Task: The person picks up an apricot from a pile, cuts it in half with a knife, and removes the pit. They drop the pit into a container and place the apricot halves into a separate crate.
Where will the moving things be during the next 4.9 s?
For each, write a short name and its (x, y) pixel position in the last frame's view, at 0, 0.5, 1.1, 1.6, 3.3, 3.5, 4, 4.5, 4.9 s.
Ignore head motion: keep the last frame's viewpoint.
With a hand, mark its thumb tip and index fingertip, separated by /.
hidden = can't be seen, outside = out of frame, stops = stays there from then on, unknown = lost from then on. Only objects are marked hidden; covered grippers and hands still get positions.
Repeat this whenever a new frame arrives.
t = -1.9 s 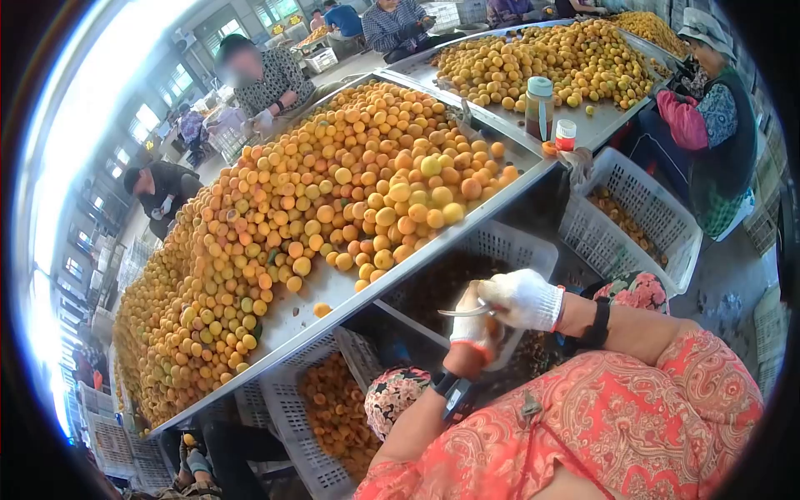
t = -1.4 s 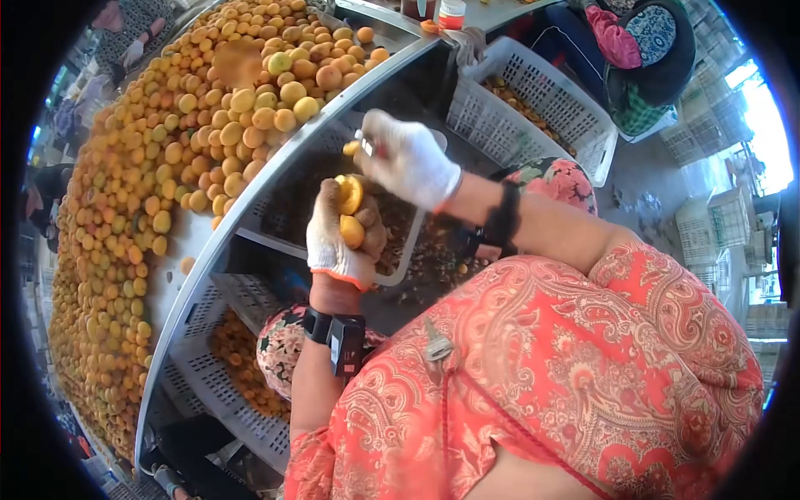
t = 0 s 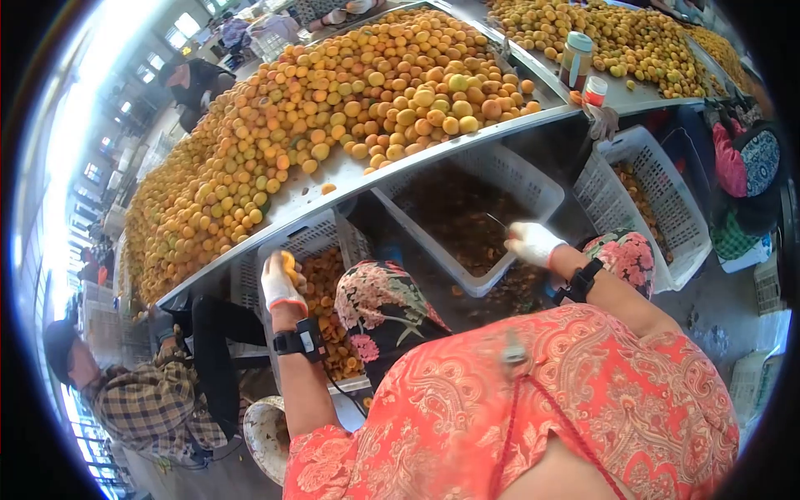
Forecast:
red-handled pitting knife: (502, 226) (522, 254) (533, 255) (525, 255) (504, 275) (506, 271) (503, 272) (500, 210) (499, 195)
orange apricot: hidden hidden hidden hidden hidden (321, 147) (321, 147) (366, 146) (441, 174)
left hand: (279, 253)/(288, 256) (377, 372)/(369, 367) (382, 378)/(372, 370) (379, 380)/(370, 373) (274, 106)/(279, 104) (322, 149)/(321, 137) (325, 163)/(325, 152) (366, 158)/(361, 128) (458, 198)/(439, 143)
right hand: (508, 244)/(513, 240) (526, 264)/(530, 259) (534, 267)/(538, 261) (528, 264)/(529, 259) (513, 279)/(512, 276) (512, 279)/(515, 277) (512, 279)/(513, 280) (506, 226)/(514, 224) (505, 227)/(515, 220)

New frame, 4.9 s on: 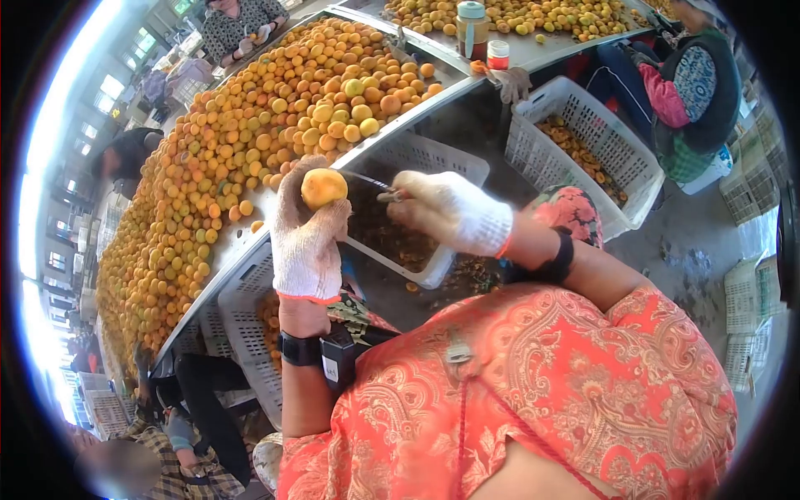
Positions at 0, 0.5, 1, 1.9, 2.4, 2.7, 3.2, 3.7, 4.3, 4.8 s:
red-handled pitting knife: (381, 187) (390, 202) (396, 207) (399, 193) (396, 194) (400, 195) (398, 192) (441, 150) (400, 138) (394, 143)
orange apricot: (324, 187) (348, 196) (356, 187) (371, 171) (375, 177) (382, 175) (379, 179) (381, 184) (389, 193) hidden
left hand: (341, 203)/(318, 161) (370, 209)/(345, 174) (369, 191)/(352, 163) (352, 168)/(367, 163) (365, 178)/(366, 153) (359, 174)/(379, 164) (353, 169)/(386, 167) (368, 179)/(379, 175) (393, 188)/(385, 160) (376, 181)/(393, 175)
right hand: (392, 214)/(404, 204) (398, 231)/(411, 221) (399, 233)/(410, 219) (403, 220)/(419, 205) (400, 221)/(414, 211) (401, 219)/(415, 212) (404, 218)/(414, 200) (425, 175)/(433, 170) (387, 167)/(385, 166) (384, 171)/(395, 169)

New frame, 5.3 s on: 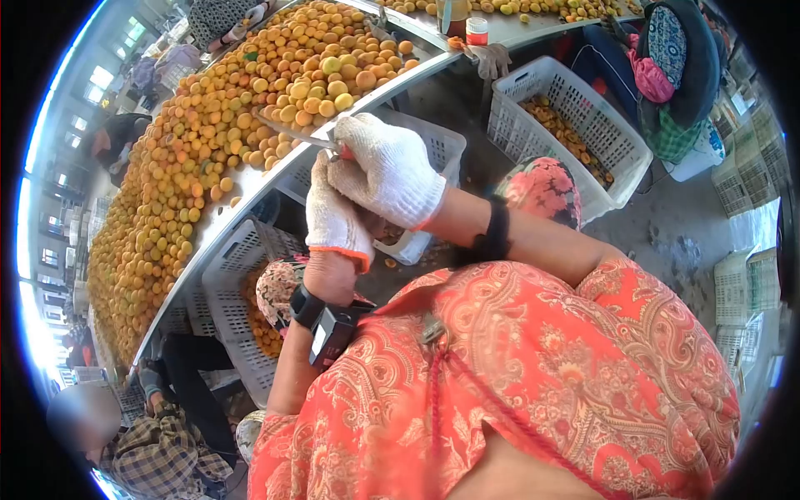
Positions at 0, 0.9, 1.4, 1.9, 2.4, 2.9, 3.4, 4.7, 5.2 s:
red-handled pitting knife: (319, 142) (345, 124) (327, 140) (343, 188) (413, 77) (397, 80) (425, 90) (465, 65) (454, 71)
orange apricot: hidden hidden hidden hidden (380, 188) (363, 191) (350, 191) (379, 196) (385, 188)
left hand: (317, 151)/(351, 142) (322, 153)/(341, 145) (331, 156)/(365, 149) (350, 187)/(379, 190) (370, 163)/(404, 188) (336, 158)/(377, 147) (331, 166)/(356, 150) (394, 172)/(400, 170) (410, 172)/(402, 157)
right hand: (331, 167)/(343, 150) (341, 142)/(351, 146) (345, 164)/(351, 153) (368, 205)/(371, 185) (396, 102)/(392, 112) (378, 103)/(384, 105) (378, 91)/(385, 111) (413, 55)/(422, 102) (405, 56)/(416, 104)

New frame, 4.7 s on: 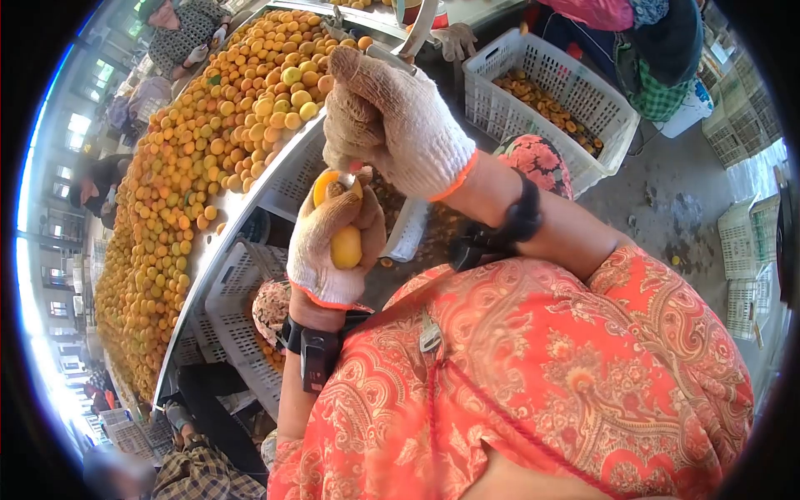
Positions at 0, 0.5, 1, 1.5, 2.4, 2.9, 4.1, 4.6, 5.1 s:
red-handled pitting knife: (398, 56) (390, 65) (374, 63) (300, 189) (294, 200) (330, 156) (293, 143) (409, 123) (411, 182)
orange apricot: (339, 215) (348, 203) (357, 208) (332, 232) (307, 250) (214, 323) (283, 248) (279, 270) (292, 274)
left hand: (349, 188)/(358, 182) (371, 181)/(362, 166) (352, 180)/(363, 175) (272, 176)/(308, 166) (270, 206)/(288, 190) (177, 329)/(182, 326) (290, 256)/(297, 230) (279, 270)/(284, 256) (289, 276)/(295, 261)
right hand: (335, 60)/(357, 109) (333, 62)/(353, 112) (324, 81)/(329, 103) (315, 213)/(308, 181) (299, 234)/(292, 207) (332, 196)/(343, 167) (256, 192)/(283, 197) (385, 142)/(395, 155) (398, 194)/(404, 194)

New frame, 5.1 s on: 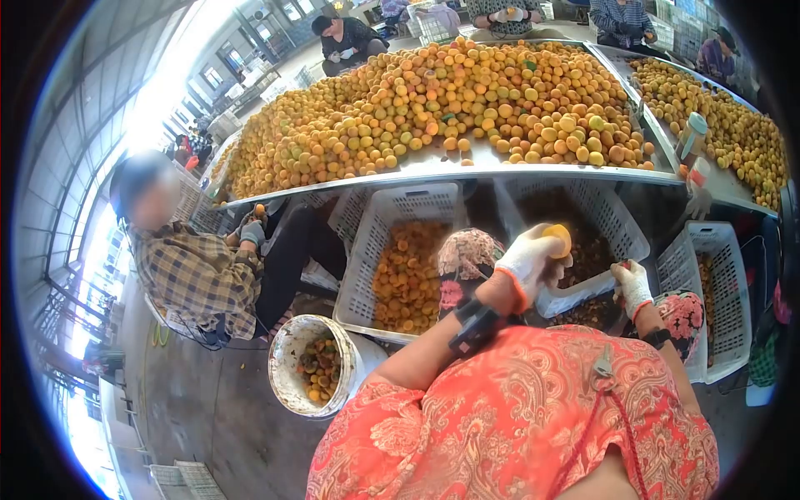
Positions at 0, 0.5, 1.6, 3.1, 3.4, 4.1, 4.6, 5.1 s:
red-handled pitting knife: (626, 265) (615, 264) (590, 273) (589, 284) (592, 286) stops
left hand: (561, 240)/(563, 236) (567, 243)/(569, 241) (561, 243)/(562, 238) (408, 314)/(408, 316) (407, 306)/(408, 308) (449, 172)/(454, 172) (441, 25)/(447, 26) (567, 129)/(572, 119)
right hand: (614, 264)/(615, 268) (609, 268)/(608, 272) (594, 287)/(599, 285) (593, 299)/(597, 292) (595, 300)/(599, 294) (599, 299)/(599, 294) stops

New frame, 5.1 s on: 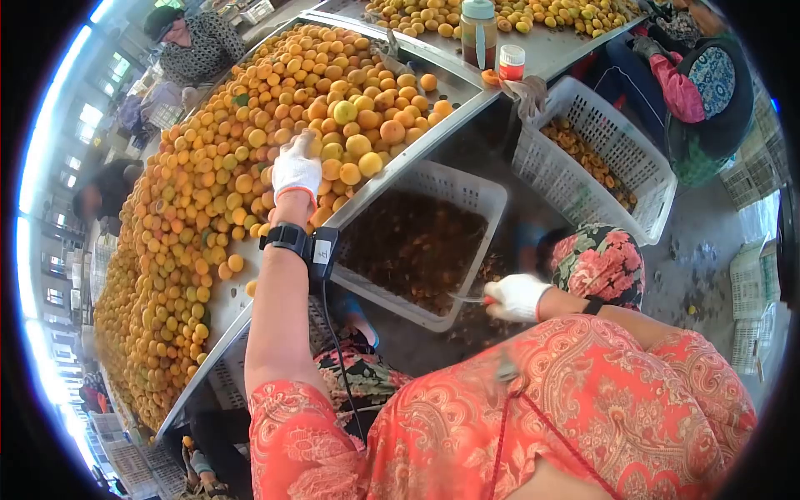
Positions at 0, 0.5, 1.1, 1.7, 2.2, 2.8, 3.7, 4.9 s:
red-handled pitting knife: (478, 300) (475, 253) (431, 333) (461, 338) (477, 351) (472, 321) (505, 337) (497, 330)
yellow apricot: (309, 145) (298, 182) (382, 347) (421, 355) (452, 375) (442, 314) (498, 351) (452, 323)
left hand: (311, 156)/(310, 136) (289, 191)/(284, 162) (404, 391)/(368, 294) (453, 376)/(401, 300) (480, 395)/(433, 313) (411, 340)/(439, 276) (527, 388)/(488, 299) (471, 343)/(439, 283)
right hand: (492, 312)/(495, 303) (483, 271)/(488, 265) (444, 366)/(459, 340) (474, 367)/(484, 337) (481, 385)/(502, 355) (478, 354)/(488, 316) (512, 372)/(515, 328) (498, 369)/(512, 337)

